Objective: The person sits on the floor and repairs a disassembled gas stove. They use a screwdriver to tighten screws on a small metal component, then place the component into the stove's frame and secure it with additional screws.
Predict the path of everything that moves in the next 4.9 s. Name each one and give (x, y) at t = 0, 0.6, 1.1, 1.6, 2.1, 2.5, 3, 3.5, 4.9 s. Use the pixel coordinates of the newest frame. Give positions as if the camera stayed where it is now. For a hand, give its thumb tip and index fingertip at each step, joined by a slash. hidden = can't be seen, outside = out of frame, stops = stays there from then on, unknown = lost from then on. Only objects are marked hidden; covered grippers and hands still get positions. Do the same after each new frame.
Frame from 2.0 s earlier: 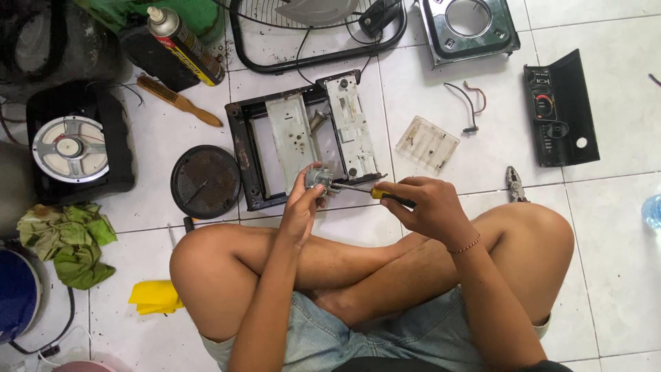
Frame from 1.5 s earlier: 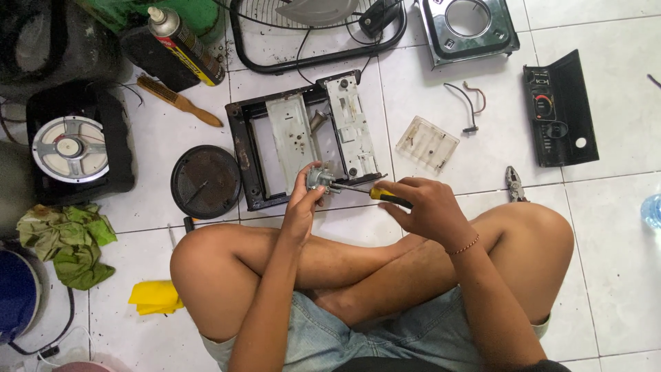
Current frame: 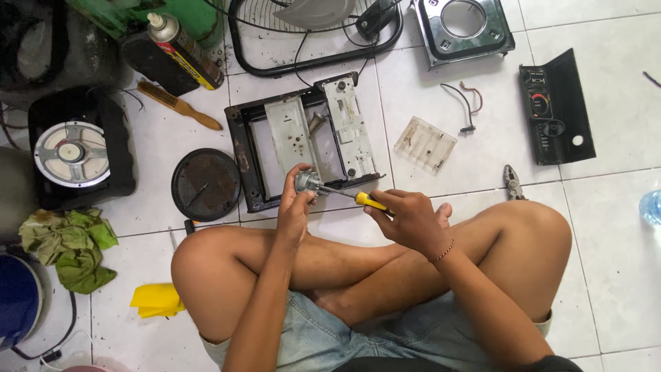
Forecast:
left hand: (311, 195)/(304, 167) (321, 194)/(305, 170) (324, 194)/(305, 170) (323, 194)/(305, 172) (320, 195)/(303, 170) (316, 198)/(302, 173) (315, 193)/(299, 168) (313, 199)/(300, 173) (319, 195)/(299, 172)
right hand: (369, 209)/(370, 197) (373, 199)/(372, 188) (373, 199)/(372, 188) (367, 202)/(369, 193) (362, 221)/(372, 197) (359, 207)/(365, 201) (362, 212)/(360, 196) (361, 209)/(358, 205) (363, 208)/(365, 187)

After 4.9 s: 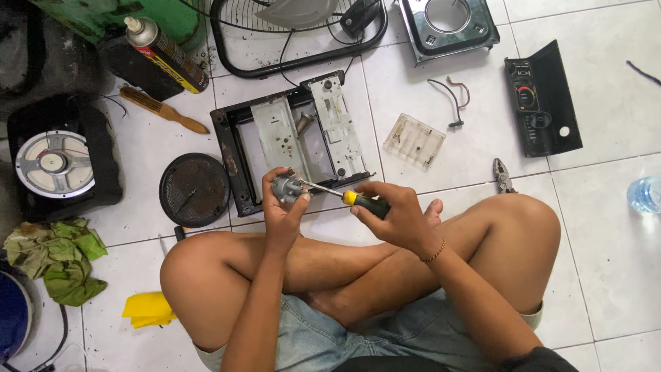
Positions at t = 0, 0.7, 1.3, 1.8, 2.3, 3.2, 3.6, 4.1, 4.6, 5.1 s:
yellow and black screwdriver: (350, 197) (347, 195) (381, 199) stops
small metal gas valve: (287, 188) (292, 185) (320, 189) (331, 200) (315, 184) (335, 189) (337, 192) (346, 182) (337, 193) (323, 196)
left hand: (309, 195)/(287, 172) (308, 191)/(294, 167) (327, 191)/(317, 171) (328, 186)/(332, 184) (305, 189)/(311, 169) (339, 205)/(326, 169) (338, 199)/(332, 181) (335, 188)/(331, 179) (339, 195)/(329, 177) (316, 181)/(329, 180)
right hand: (352, 207)/(354, 186) (354, 199)/(349, 195) (373, 193)/(376, 192) (436, 148)/(437, 142) (432, 146)/(435, 151) (370, 172)/(367, 153) (345, 191)/(340, 194) (353, 176)/(352, 188) (343, 181)/(342, 198) (440, 104)/(436, 100)

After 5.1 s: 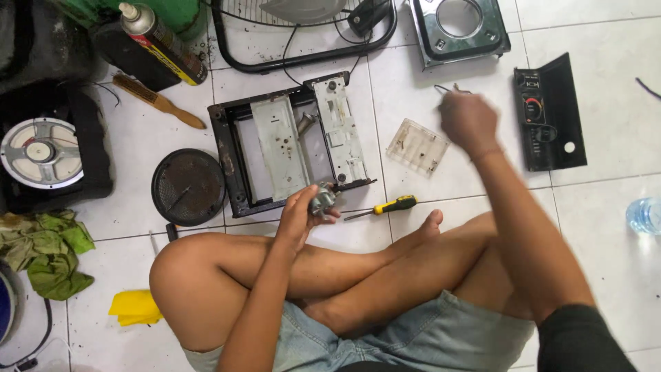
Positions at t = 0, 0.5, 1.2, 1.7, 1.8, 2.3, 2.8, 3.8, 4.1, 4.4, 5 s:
small metal gas valve: (323, 202) (327, 197) (319, 194) (326, 200) (326, 200) (327, 198) (324, 199) (319, 193) (332, 198) (361, 196) (406, 170)
bent copper tube: (458, 88) (475, 99) (479, 79) (341, 196) (341, 195) (336, 194) hidden hidden hidden (320, 193) (376, 158)
left hand: (317, 186)/(330, 185) (316, 189)/(329, 178) (325, 192)/(323, 183) (323, 187)/(329, 187) (322, 188)/(327, 188) (325, 191)/(330, 188) (331, 196)/(330, 190) (328, 201)/(322, 183) (342, 207)/(327, 181) (359, 215)/(351, 187) (331, 211)/(327, 189)
right hand: (448, 113)/(445, 108) (481, 122)/(471, 120) (484, 84)/(483, 81) (356, 192)/(349, 193) (355, 190)/(347, 191) (344, 194)/(339, 192) (335, 201)/(329, 198) (337, 202)/(335, 197) (338, 205)/(345, 179) (356, 188)/(355, 184) (398, 161)/(403, 157)

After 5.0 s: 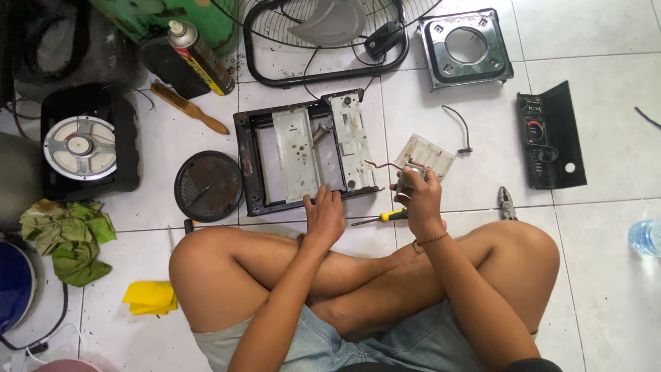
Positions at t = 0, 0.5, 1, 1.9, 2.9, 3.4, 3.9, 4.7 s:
small metal gas valve: (412, 178) (414, 178) (445, 167) (475, 157) (382, 182) (393, 170) (386, 175) hidden
bent copper tube: (384, 165) (386, 162) (421, 145) (440, 142) (394, 158) (375, 165) (364, 177) (388, 279)
black metal stove frame: (305, 153) (310, 160) (297, 154) (283, 125) (299, 176) (303, 170) (298, 172) (297, 172)
left hand: (339, 216)/(337, 194) (336, 210)/(337, 210) (336, 144)/(324, 141) (289, 114)/(294, 78) (299, 132)/(306, 128) (316, 194)/(311, 189) (344, 226)/(337, 213) (338, 228)/(343, 215)
right hand: (405, 168)/(410, 166) (406, 170)/(413, 163) (445, 156)/(447, 157) (463, 144)/(470, 149) (371, 190)/(381, 168) (379, 173)/(390, 160) (372, 179)/(383, 166) (355, 249)/(352, 228)

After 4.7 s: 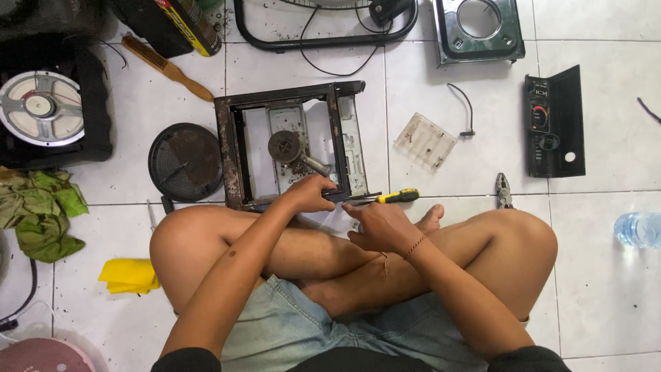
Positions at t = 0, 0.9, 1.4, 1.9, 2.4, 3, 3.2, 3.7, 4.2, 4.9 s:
small metal gas valve: hidden hidden (400, 146) (375, 159) (376, 167) (376, 174) (371, 166) (370, 171) stops
bent copper tube: (384, 265) (376, 262) (369, 146) (353, 151) (354, 161) (354, 163) (356, 153) (354, 158) (351, 163) (351, 165)
left hand: (333, 209)/(339, 195) (336, 209)/(325, 192) (338, 197)/(320, 206) (323, 193)/(322, 192) (322, 200)/(321, 198) (319, 199)/(317, 199) (330, 206)/(320, 193) (334, 204)/(329, 179) (333, 210)/(329, 181) (332, 201)/(336, 193)
right hand: (352, 233)/(349, 210) (339, 230)/(353, 221) (389, 146)/(394, 134) (363, 160)/(370, 148) (372, 178)/(376, 149) (368, 186)/(370, 162) (366, 174)/(376, 157) (363, 173)/(372, 160) (367, 189)/(365, 162) (361, 191)/(360, 172)

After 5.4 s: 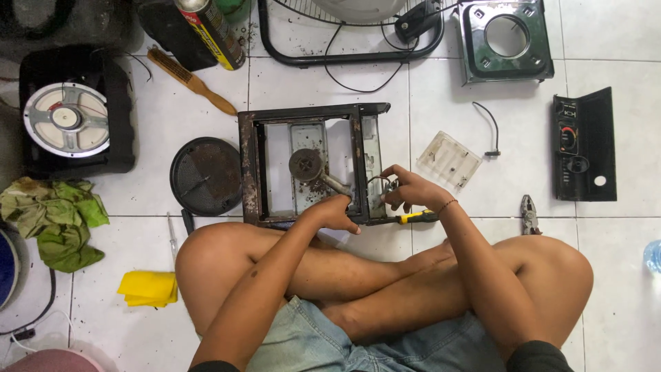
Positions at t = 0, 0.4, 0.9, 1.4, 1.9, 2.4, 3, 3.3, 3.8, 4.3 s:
small metal gas valve: (391, 188) (390, 194) (380, 198) (379, 196) (379, 194) (382, 183) (379, 188) (381, 196) (382, 202) (380, 204)
left hand: (360, 233)/(347, 203) (362, 234)/(348, 200) (368, 220)/(343, 213) (344, 200)/(349, 184) (333, 191)/(342, 183) (346, 203)/(348, 189) (351, 198)/(350, 190) (347, 200)/(350, 188) (349, 201)/(350, 184) (347, 199)/(347, 192)
right hand: (385, 200)/(383, 180) (378, 199)/(383, 188) (382, 211)/(367, 180) (384, 209)/(373, 183) (375, 195)/(373, 184) (379, 183)/(382, 163) (381, 200)/(372, 178) (383, 205)/(372, 186) (385, 208)/(374, 194) (385, 210)/(374, 195)

